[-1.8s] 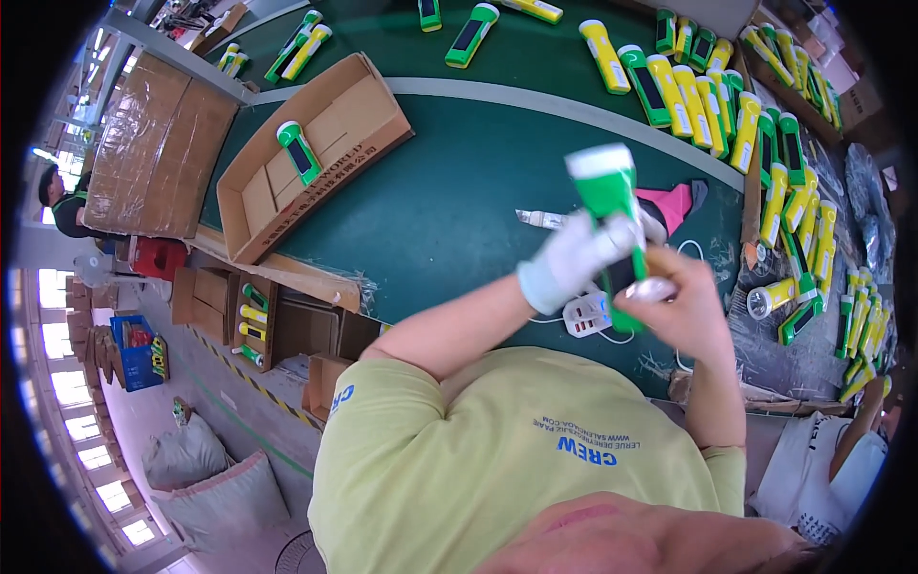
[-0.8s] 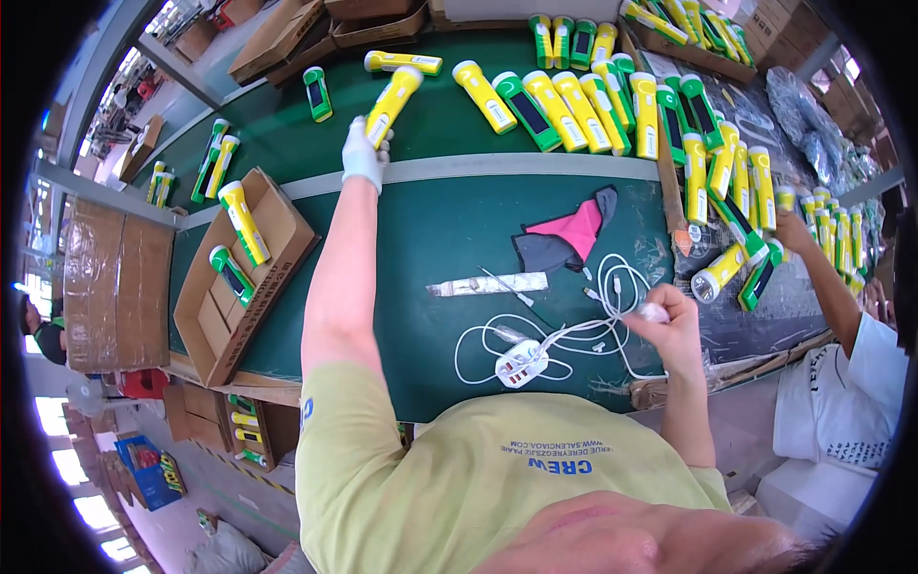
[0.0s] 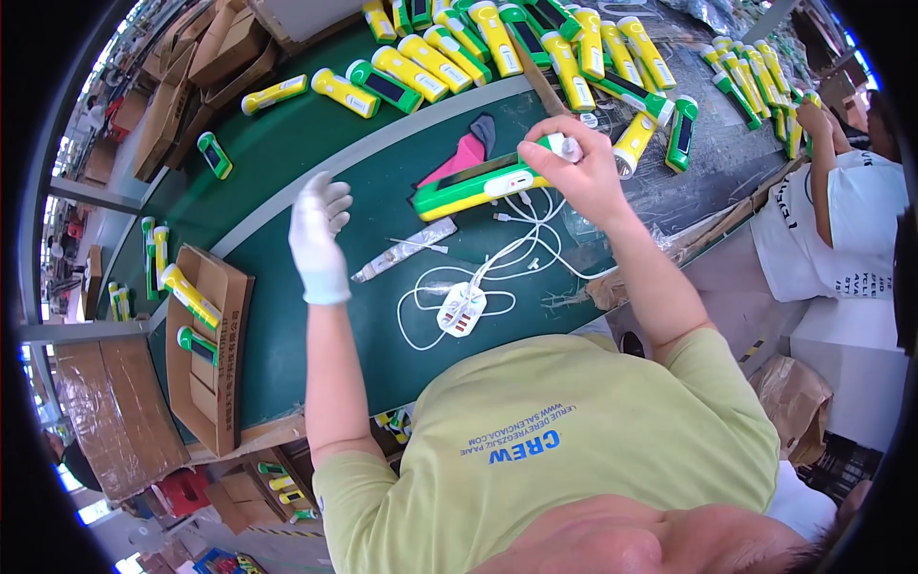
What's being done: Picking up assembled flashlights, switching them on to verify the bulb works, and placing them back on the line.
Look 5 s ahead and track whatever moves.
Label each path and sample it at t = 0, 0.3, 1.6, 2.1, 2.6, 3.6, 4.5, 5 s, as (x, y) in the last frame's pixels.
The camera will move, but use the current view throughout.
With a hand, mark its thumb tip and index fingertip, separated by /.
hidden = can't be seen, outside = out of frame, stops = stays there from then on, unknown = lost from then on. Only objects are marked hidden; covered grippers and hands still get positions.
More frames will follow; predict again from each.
green and yellow flashlight: (488, 182) (490, 193) (418, 199) (436, 248) (438, 250) (577, 63) (647, 70) (647, 70)
green and yellow flashlight: (346, 93) (346, 93) (346, 93) (346, 93) (346, 93) (346, 93) (415, 144) (519, 184)
small white USB tester: (565, 146) (529, 169) (457, 294) (489, 220) (481, 231) (609, 110) (617, 129) (580, 153)
left hand: (307, 191)/(327, 177) (502, 219)/(479, 173) (405, 167)/(426, 155) (381, 196)/(459, 191) (409, 226)/(417, 204) (424, 169)/(431, 150) (370, 156)/(401, 140) (341, 200)/(356, 205)
right hand: (522, 151)/(532, 144) (496, 190)/(503, 146) (484, 326)/(472, 322) (492, 217)/(481, 212) (480, 230)/(477, 223) (598, 122)/(605, 107) (608, 121)/(602, 117) (556, 139)/(541, 128)

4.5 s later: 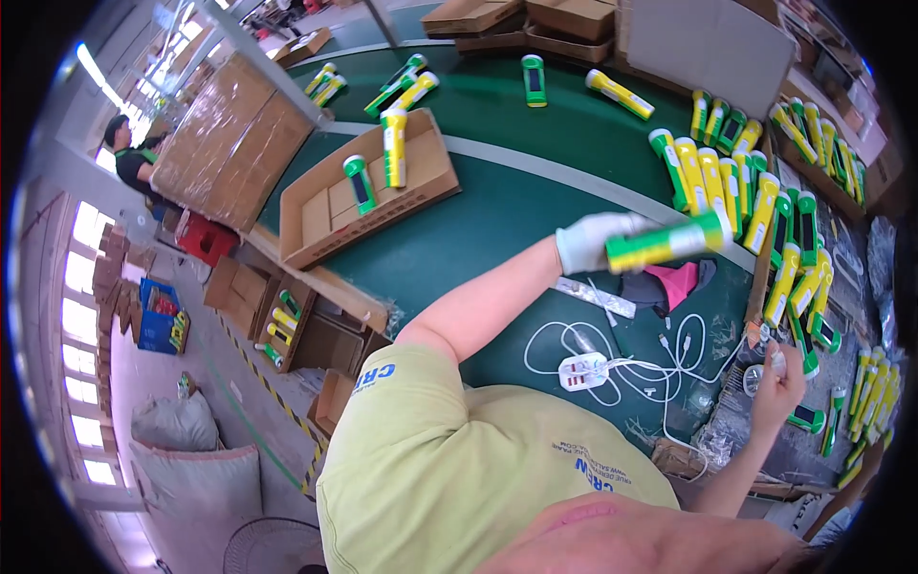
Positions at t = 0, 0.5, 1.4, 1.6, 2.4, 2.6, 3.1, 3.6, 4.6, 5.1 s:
green and yellow flashlight: (667, 241) (699, 339) (619, 286) (634, 289) (659, 308) (639, 307) (639, 330) (612, 300) (707, 283) (838, 368)
small white USB tester: (776, 360) (747, 354) (682, 339) (673, 342) (623, 354) (679, 335) (690, 337) hidden hidden hidden
left hand: (640, 219)/(662, 228) (595, 223)/(601, 237) (626, 251)/(639, 267) (641, 261)/(646, 272) (657, 264)/(677, 294) (644, 253)/(671, 286) (650, 280)/(667, 319) (622, 255)/(649, 280) (705, 317)/(707, 268) (674, 286)/(685, 273)
right hand: (777, 350)/(776, 343) (749, 333)/(745, 316) (682, 342)/(683, 332) (650, 335)/(654, 325) (634, 359)/(629, 347) (692, 337)/(686, 329) (687, 333)/(683, 328) (723, 350)/(728, 340) (772, 324)/(741, 314) (828, 373)/(811, 367)

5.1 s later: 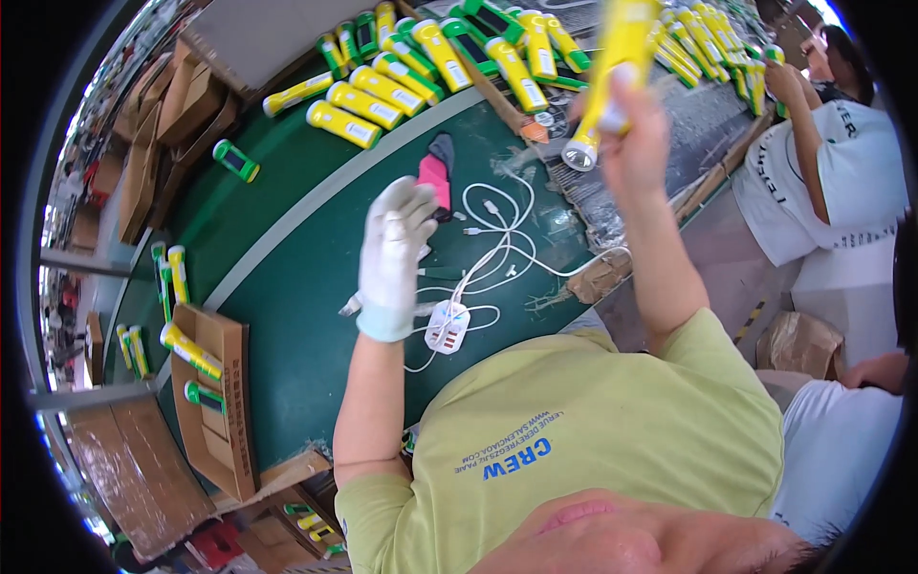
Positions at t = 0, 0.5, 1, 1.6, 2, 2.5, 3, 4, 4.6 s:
green and yellow flashlight: (621, 60) (561, 53) (537, 44) (537, 44) (537, 44) (537, 44) hidden hidden hidden
green and yellow flashlight: (343, 123) (343, 123) (332, 125) (417, 222) (416, 214) (369, 235) (404, 233) (411, 256) (408, 266)
small white USB tester: hidden (572, 71) (626, 139) (488, 167) (493, 157) (477, 221) (469, 230) (453, 248) (429, 246)
left hand: (391, 212)/(407, 181) (360, 155)/(347, 152) (348, 122)/(350, 124) (378, 255)/(370, 214) (292, 268)/(291, 250) (342, 207)/(371, 201) (386, 204)/(401, 203) (359, 220)/(418, 201) (398, 261)/(394, 228)
right hand: (620, 75)/(598, 92) (565, 69)/(585, 69) (605, 135)/(604, 127) (452, 198)/(447, 176) (451, 177)/(456, 173) (483, 234)/(471, 213) (440, 246)/(434, 239) (461, 239)/(452, 239) (445, 244)/(440, 239)

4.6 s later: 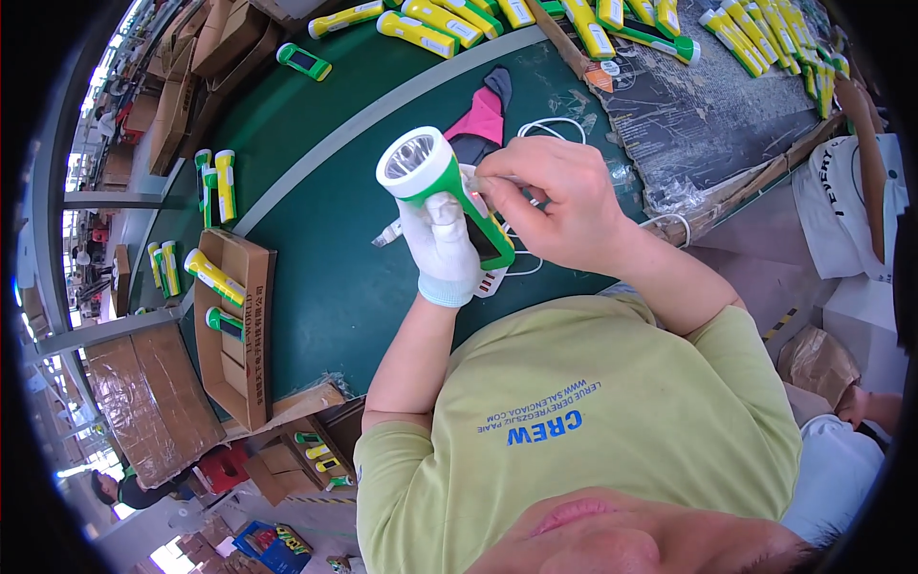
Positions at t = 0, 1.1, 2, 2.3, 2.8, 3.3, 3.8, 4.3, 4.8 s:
green and yellow flashlight: (450, 198) (511, 123) (629, 24) (650, 1) outside stops
green and yellow flashlight: (417, 33) (417, 33) (417, 33) (417, 33) (417, 33) (375, 148) (490, 167) (511, 114) (442, 162)
small white USB tester: (476, 178) (625, 80) (653, 60) (669, 26) (464, 36) (446, 137) (553, 111) (603, 73) (526, 142)
left hand: (441, 191)/(439, 156) (218, 149)/(243, 120) (523, 304)/(541, 224) (481, 503)/(591, 446) (471, 373)/(489, 352) (403, 122)/(411, 99) (450, 191)/(447, 152) (306, 200)/(305, 187) (428, 136)/(449, 135)
right hand: (495, 177)/(490, 172) (579, 65)/(564, 80) (653, 59)/(652, 64) (655, 29)/(679, 35) (466, 45)/(483, 36) (448, 154)/(452, 128) (518, 144)/(508, 125) (565, 72)/(553, 82) (537, 149)/(523, 122)

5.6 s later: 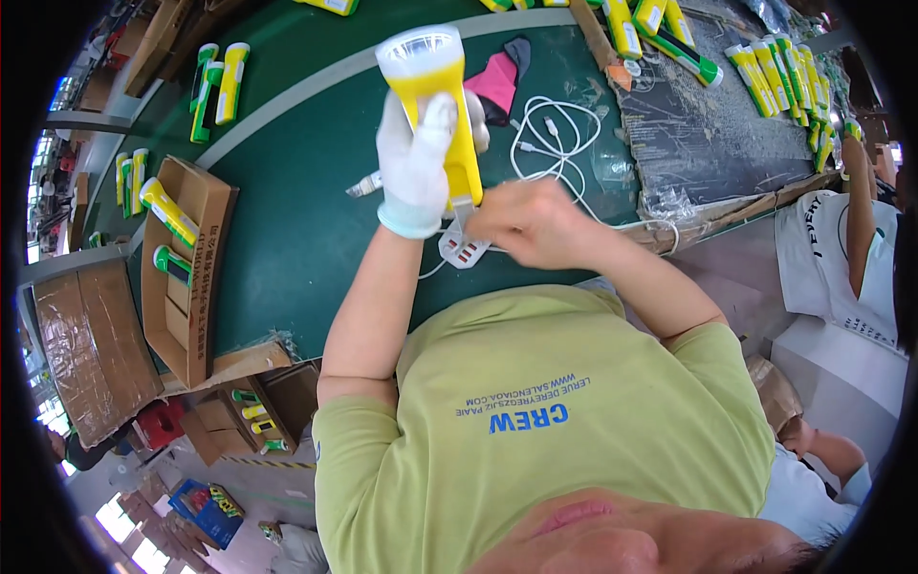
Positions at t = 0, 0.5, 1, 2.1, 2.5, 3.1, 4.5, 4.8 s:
green and yellow flashlight: (438, 118) (480, 141) (453, 176) (466, 219) (481, 22) (475, 61) (454, 138) (453, 138)
small white USB tester: (463, 215) (489, 177) (500, 139) (527, 150) (561, 99) (610, 27) (561, 29) (556, 29)
left hand: (449, 98)/(455, 82) (448, 113)/(490, 110) (409, 123)/(474, 121) (516, 223)/(513, 195) (175, 129)/(221, 80) (250, 92)/(293, 62) (427, 145)/(496, 153) (426, 145)/(497, 154)
right hand: (484, 225)/(474, 224) (510, 181)/(494, 174) (509, 142)/(501, 133) (505, 160)/(512, 136) (602, 0)/(574, 16) (580, 19)/(574, 49) (541, 29)/(514, 54) (534, 34)/(513, 57)

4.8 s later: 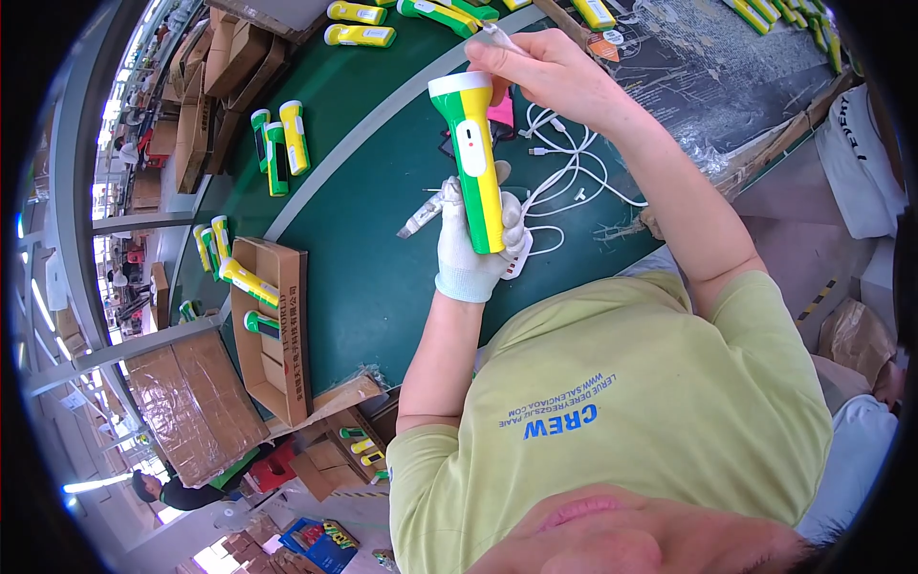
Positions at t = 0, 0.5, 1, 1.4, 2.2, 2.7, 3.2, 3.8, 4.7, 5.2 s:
green and yellow flashlight: (470, 162) (505, 169) (504, 135) (440, 148) (434, 125) (463, 128) (463, 158) (446, 162) (432, 146) outside
small white USB tester: (496, 39) (496, 59) (547, 64) (536, 77) (484, 204) (481, 158) (483, 115) (467, 135) (560, 122) outside
left hand: (439, 179)/(504, 167) (466, 200)/(530, 175) (514, 180)/(485, 153) (410, 123)/(451, 119) (423, 103)/(439, 97) (411, 113)/(464, 99) (410, 127)/(472, 118) (420, 149)/(446, 125) (427, 141)/(426, 111) (384, 110)/(359, 99)
right hand: (472, 56)/(479, 77) (497, 83)/(464, 68) (522, 96)/(516, 72) (544, 67)/(534, 75) (505, 205)/(496, 203) (493, 156)/(480, 156) (483, 112)/(475, 110) (482, 127)/(474, 124) (546, 139)/(553, 100) outside

